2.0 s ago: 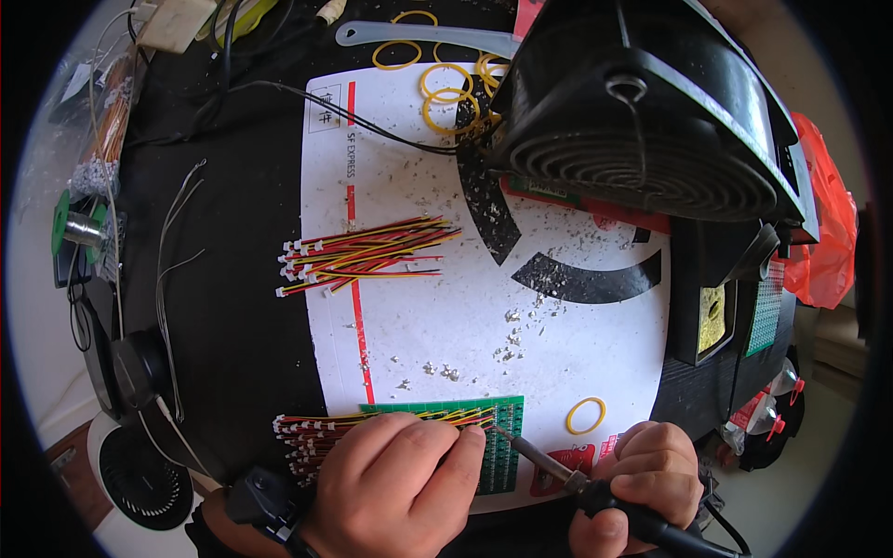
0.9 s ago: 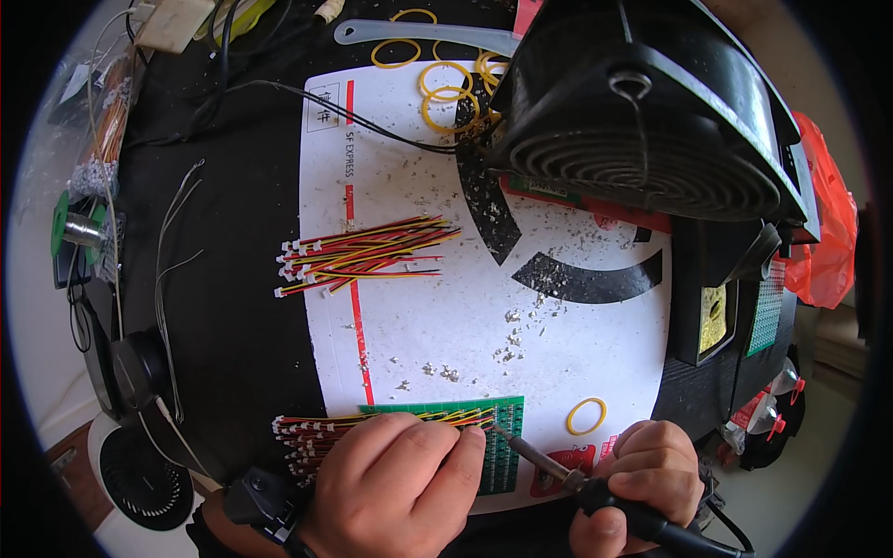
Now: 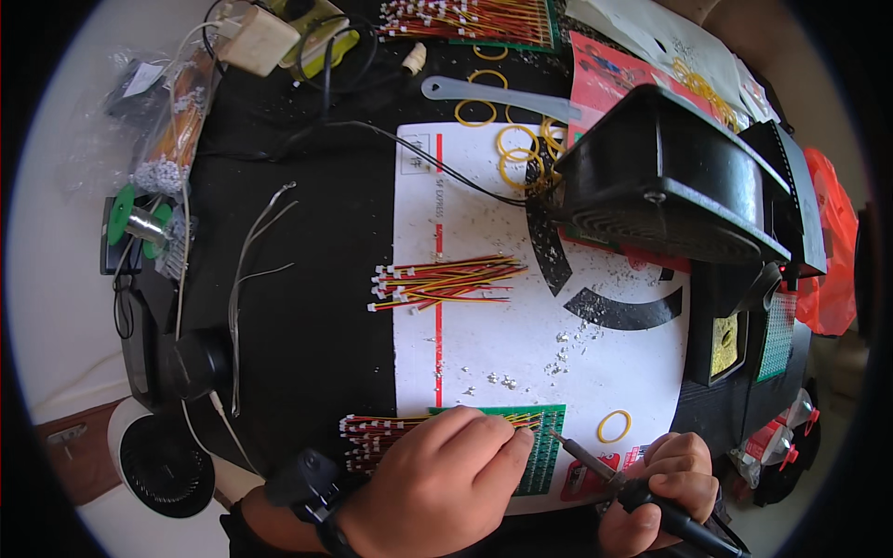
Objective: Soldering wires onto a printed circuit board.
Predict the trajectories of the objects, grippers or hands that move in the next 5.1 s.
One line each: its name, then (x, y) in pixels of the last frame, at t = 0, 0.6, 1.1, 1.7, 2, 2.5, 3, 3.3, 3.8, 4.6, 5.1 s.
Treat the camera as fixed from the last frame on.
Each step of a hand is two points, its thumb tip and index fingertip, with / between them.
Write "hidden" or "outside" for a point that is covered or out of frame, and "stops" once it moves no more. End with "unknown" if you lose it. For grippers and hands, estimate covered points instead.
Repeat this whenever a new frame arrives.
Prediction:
soldering iron: (646, 501) (646, 497) (644, 502) (639, 501) (635, 500) (626, 501) stops
red-yellow-black wire with white plug: hidden (402, 302) (487, 494) (490, 475) (509, 444) (506, 435) (506, 434) (505, 435) (514, 439) stops
left hand: (504, 448)/(524, 431) (350, 321)/(353, 313) (456, 461)/(475, 463) (508, 468)/(524, 463) (497, 460)/(516, 448) (488, 463)/(513, 441) (491, 463)/(515, 442) (490, 462)/(514, 441) (506, 461)/(516, 450) stops
right hand: (643, 514)/(663, 479) (634, 504)/(656, 470) (631, 507)/(653, 474) (625, 510)/(652, 478) (616, 510)/(649, 478) (601, 511)/(635, 478) (602, 514)/(635, 479) (613, 519)/(644, 485) (611, 518)/(645, 484) (607, 525)/(635, 493) (608, 518)/(641, 488)

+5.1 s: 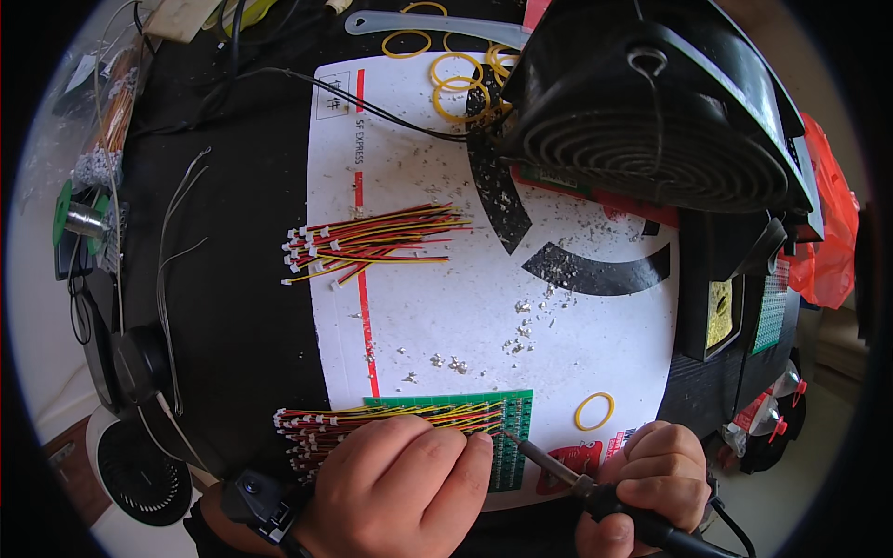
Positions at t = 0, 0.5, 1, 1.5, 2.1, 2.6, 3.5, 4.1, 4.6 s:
red-yellow-black wire with white plug: (472, 434) (468, 431) (455, 427) hidden hidden hidden hidden hidden hidden
red-yellow-black wire with white plug: (364, 261) (364, 261) (364, 261) (367, 268) (449, 512) (440, 477) (467, 439) (467, 434) (470, 440)
left hand: (467, 457)/(474, 444) (463, 455)/(471, 443) (461, 456)/(471, 441) (282, 298)/(277, 280) (404, 477)/(428, 460) (443, 477)/(452, 474) (456, 465)/(480, 447) stops
right hand: (592, 526)/(630, 489) (586, 523)/(617, 485) (604, 531)/(633, 487) (622, 526)/(644, 485) (622, 525)/(650, 487) (622, 530)/(646, 486) (594, 530)/(627, 492) (581, 526)/(615, 489) (588, 532)/(622, 493)

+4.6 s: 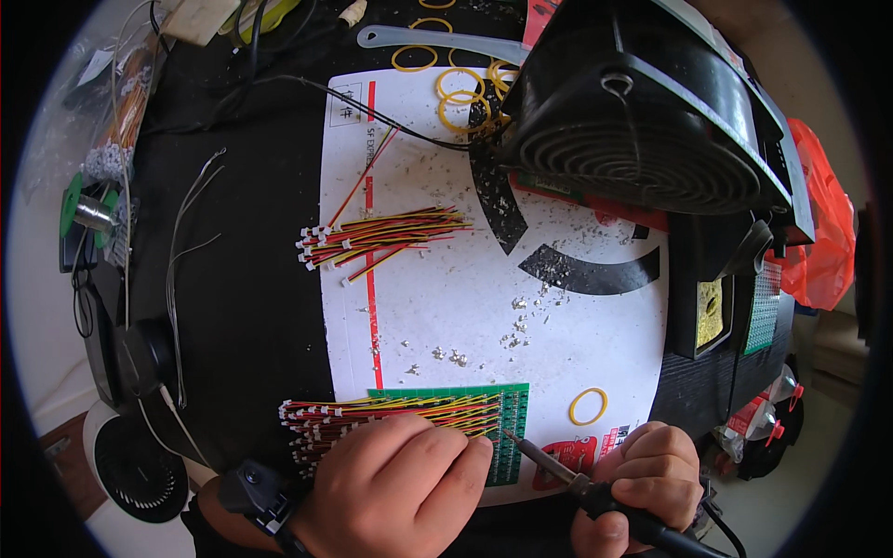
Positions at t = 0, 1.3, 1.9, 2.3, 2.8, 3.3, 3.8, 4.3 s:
soldering iron: (613, 508) (611, 508) (603, 507) (617, 509) (622, 507) (635, 506) (628, 507) (625, 508)
green circuit board with soldered wires: (451, 434) (451, 434) (451, 434) (451, 434) (433, 428) (448, 420) stops
red-yellow-black wire with white plug: (392, 252) (392, 252) (392, 252) (392, 252) (392, 252) (371, 278) (425, 469) (461, 476)
left hand: (457, 462)/(478, 443) (462, 460)/(477, 445) (464, 457)/(468, 448) (456, 454)/(471, 439) (331, 335)/(328, 312) (324, 329)/(317, 329) (426, 465)/(439, 457) (472, 474)/(496, 460)
right hand: (588, 523)/(621, 485) (591, 517)/(622, 487) (581, 518)/(612, 488) (606, 524)/(634, 486) (621, 519)/(635, 476) (619, 516)/(643, 476) (627, 518)/(649, 481) (609, 519)/(639, 483)

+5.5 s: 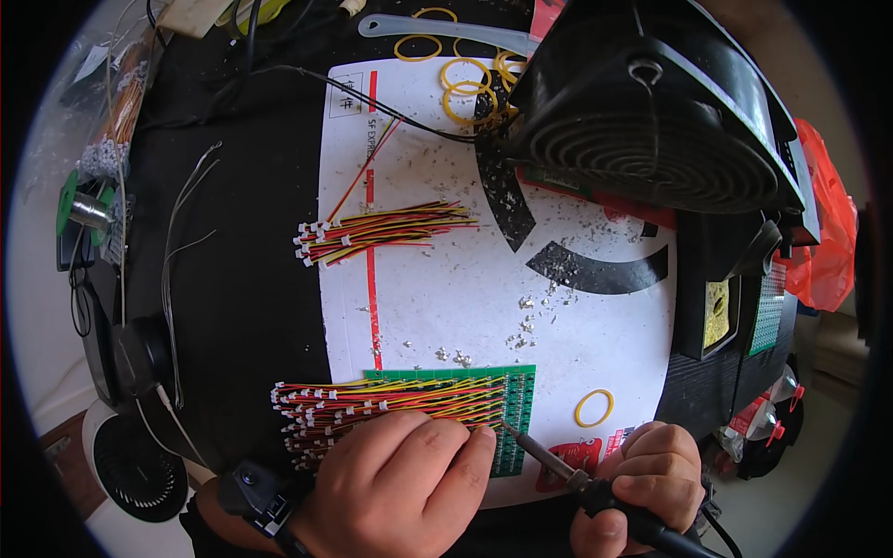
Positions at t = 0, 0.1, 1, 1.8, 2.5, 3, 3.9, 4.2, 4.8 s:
soldering iron: (611, 504) (609, 504) (608, 507) (626, 516) (611, 508) (618, 514) (622, 514) stops
left hand: (463, 455)/(483, 434) (462, 454)/(481, 434) (467, 458)/(475, 445) (482, 457)/(491, 446) (461, 456)/(478, 438) (463, 460)/(480, 439) (461, 460)/(478, 437) (463, 459)/(478, 441) (323, 228)/(314, 196)
right hand: (588, 518)/(621, 480) (585, 519)/(619, 482) (584, 521)/(619, 487) (604, 530)/(639, 497) (589, 521)/(620, 488) (598, 532)/(634, 493) (606, 532)/(638, 492) (620, 538)/(645, 500) (612, 520)/(637, 485)

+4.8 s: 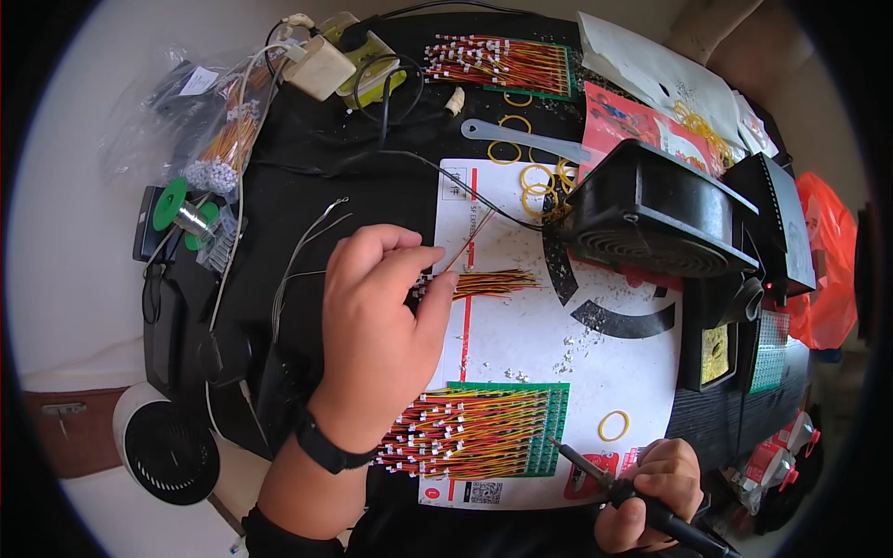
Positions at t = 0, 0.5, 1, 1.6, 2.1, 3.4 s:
red-yellow-black wire with white plug: (467, 243) (469, 295) (515, 471) (513, 459) (522, 440) (520, 441)
left hand: (435, 276)/(432, 252) (422, 317)/(424, 297) (502, 466)/(509, 459) (519, 466)/(536, 451) (503, 463)/(527, 444) (505, 463)/(526, 445)

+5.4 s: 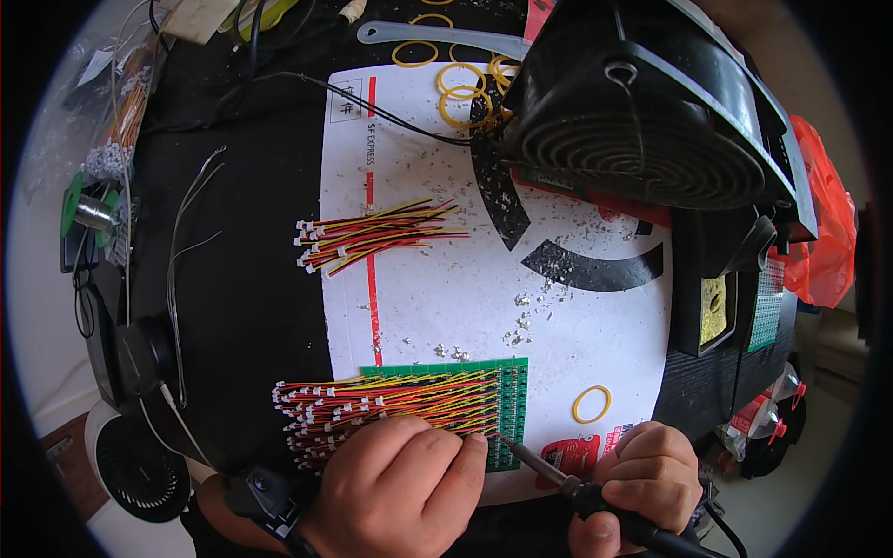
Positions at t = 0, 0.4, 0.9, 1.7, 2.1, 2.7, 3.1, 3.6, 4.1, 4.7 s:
soldering iron: (606, 508) (614, 512) (617, 510) (624, 505) (627, 505) (625, 509) (622, 506) (614, 509) (613, 514) (602, 510)
red-yellow-black wire with white plug: hidden hidden hidden (361, 250) (424, 521) (465, 484) (439, 458) (465, 461) (470, 440) (469, 439)
left hand: (459, 457)/(475, 441) (460, 459)/(471, 441) (308, 331)/(303, 314) (303, 305)/(302, 302) (396, 457)/(446, 458) (434, 477)/(451, 475) (440, 481)/(427, 470) (463, 472)/(484, 460) (457, 467)/(477, 448) (453, 472)/(477, 448)
right hand: (583, 518)/(616, 488) (593, 527)/(624, 493) (600, 520)/(625, 484) (603, 513)/(633, 480) (610, 517)/(639, 482) (619, 528)/(645, 489) (605, 517)/(631, 482) (598, 520)/(628, 488) (593, 521)/(625, 490) (581, 520)/(616, 491)

